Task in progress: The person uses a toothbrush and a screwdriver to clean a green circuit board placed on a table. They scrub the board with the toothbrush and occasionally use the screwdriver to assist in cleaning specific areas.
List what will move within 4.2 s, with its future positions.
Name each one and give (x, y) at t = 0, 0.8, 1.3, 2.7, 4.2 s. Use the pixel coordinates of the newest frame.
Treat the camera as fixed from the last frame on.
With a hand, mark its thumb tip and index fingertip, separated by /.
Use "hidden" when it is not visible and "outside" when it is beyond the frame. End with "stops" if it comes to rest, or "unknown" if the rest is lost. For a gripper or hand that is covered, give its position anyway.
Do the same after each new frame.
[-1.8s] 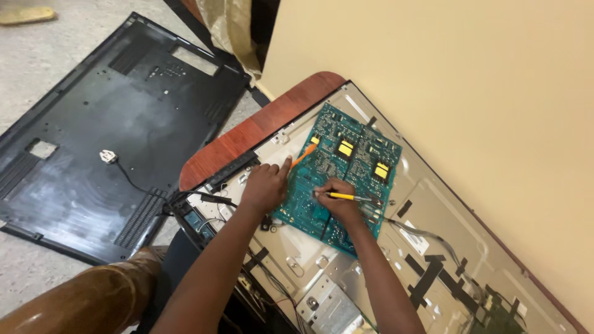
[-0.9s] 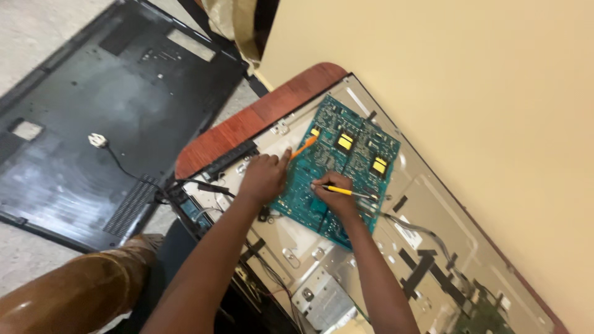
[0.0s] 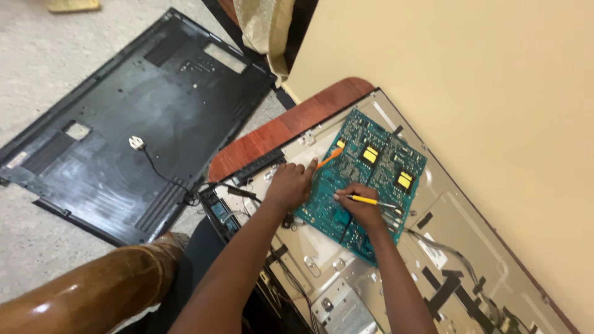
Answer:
orange toothbrush: (321, 163) (323, 165) (320, 156) (321, 193) (321, 167)
yellow-handled screwdriver: (365, 199) (364, 204) (374, 234) outside (357, 236)
left hand: (307, 183)/(314, 160) (307, 181)/(316, 157) (304, 178)/(310, 156) (304, 195)/(316, 188) (311, 183)/(322, 168)
right hand: (337, 199)/(339, 197) (338, 197)/(342, 195) (354, 207)/(358, 205) (328, 304)/(331, 301) (352, 226)/(360, 224)

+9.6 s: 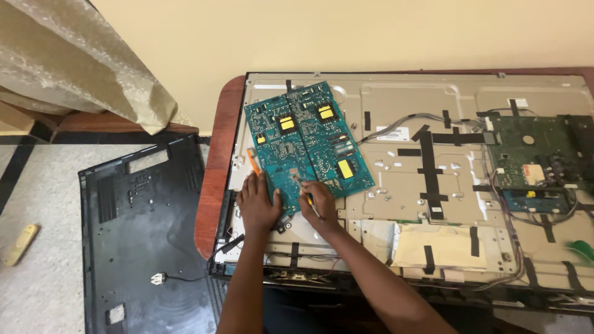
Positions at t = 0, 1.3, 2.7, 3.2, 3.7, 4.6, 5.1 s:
orange toothbrush: (256, 169) (258, 168) (270, 197) (262, 187) stops
left hand: (275, 190)/(259, 172) (278, 190)/(261, 172) (265, 218)/(261, 207) (258, 210)/(250, 193) (261, 206)/(253, 187) stops
right hand: (302, 194)/(304, 189) (300, 195)/(303, 191) (312, 188)/(314, 179) (302, 197)/(300, 193) (305, 196)/(308, 191) stops

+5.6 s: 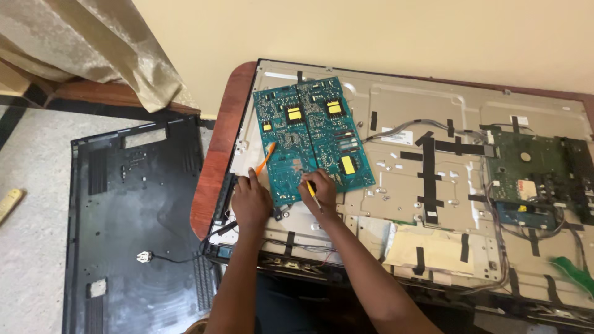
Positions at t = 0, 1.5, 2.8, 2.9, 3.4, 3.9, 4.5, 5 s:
orange toothbrush: (260, 167) (260, 166) (278, 189) (269, 195) (289, 236) (341, 246) (367, 221) (258, 177)
yellow-handled screwdriver: (311, 190) (313, 183) (337, 238) (344, 245) (379, 244) (430, 279) (456, 243) (341, 230)
left hand: (261, 189)/(251, 172) (260, 187)/(250, 171) (292, 196)/(293, 200) (259, 189)/(260, 197) (305, 241)/(316, 247) (356, 263)/(378, 258) (381, 244)/(393, 229) (266, 188)/(257, 190)
right hand: (305, 184)/(307, 180) (304, 178)/(306, 175) (317, 231)/(316, 219) (325, 240)/(324, 229) (389, 234)/(373, 229) (414, 243)/(422, 266) (441, 203)/(438, 221) (353, 204)/(335, 222)

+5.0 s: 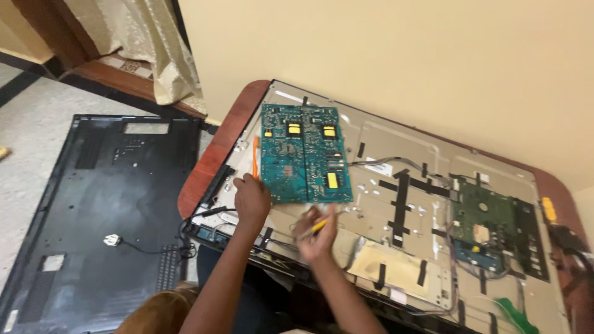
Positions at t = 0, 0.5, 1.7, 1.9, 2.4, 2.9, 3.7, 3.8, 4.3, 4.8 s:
orange toothbrush: (255, 169) (259, 179) (269, 180) (275, 183) (278, 189) (272, 181) stops
yellow-handled screwdriver: (317, 226) (301, 191) (300, 193) (299, 194) (316, 199) (316, 196) (296, 196) (297, 197) (300, 195) (303, 194)
left hand: (260, 180)/(252, 180) (261, 203)/(250, 184) (263, 198)/(260, 182) (267, 204)/(269, 188) (268, 204)/(270, 183) (260, 205)/(268, 178) (262, 206)/(266, 178) (262, 204)/(264, 179) (267, 201)/(269, 182) (263, 204)/(269, 182)
right hand: (331, 207)/(314, 218) (297, 191)/(299, 187) (298, 190)/(299, 189) (296, 190)/(298, 187) (313, 186)/(313, 184) (313, 186)/(313, 185) (292, 194)/(294, 189) (292, 194)/(293, 189) (296, 193)/(298, 189) (299, 192)/(301, 189)

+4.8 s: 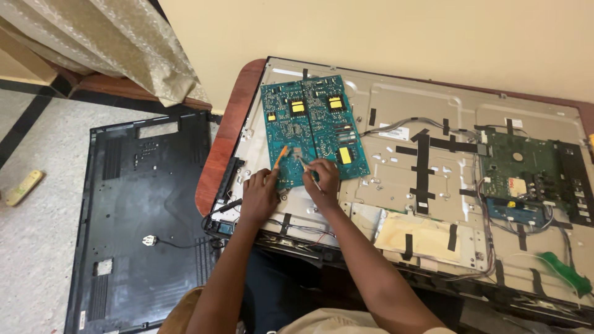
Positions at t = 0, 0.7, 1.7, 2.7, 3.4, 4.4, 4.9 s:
orange toothbrush: (276, 167) (274, 165) (272, 166) (271, 161) (270, 157) stops
yellow-handled screwdriver: (312, 174) (310, 174) (311, 178) (320, 161) (331, 158) (319, 162) (318, 162)
left hand: (273, 191)/(275, 168) (273, 191)/(274, 169) (273, 190)/(271, 168) (279, 184)/(271, 164) (277, 180)/(270, 161) stops
right hand: (307, 173)/(309, 169) (306, 173)/(309, 170) (308, 174)/(309, 171) (303, 157)/(306, 155) (316, 150)/(311, 144) (302, 160)/(303, 157) (300, 160)/(301, 157)

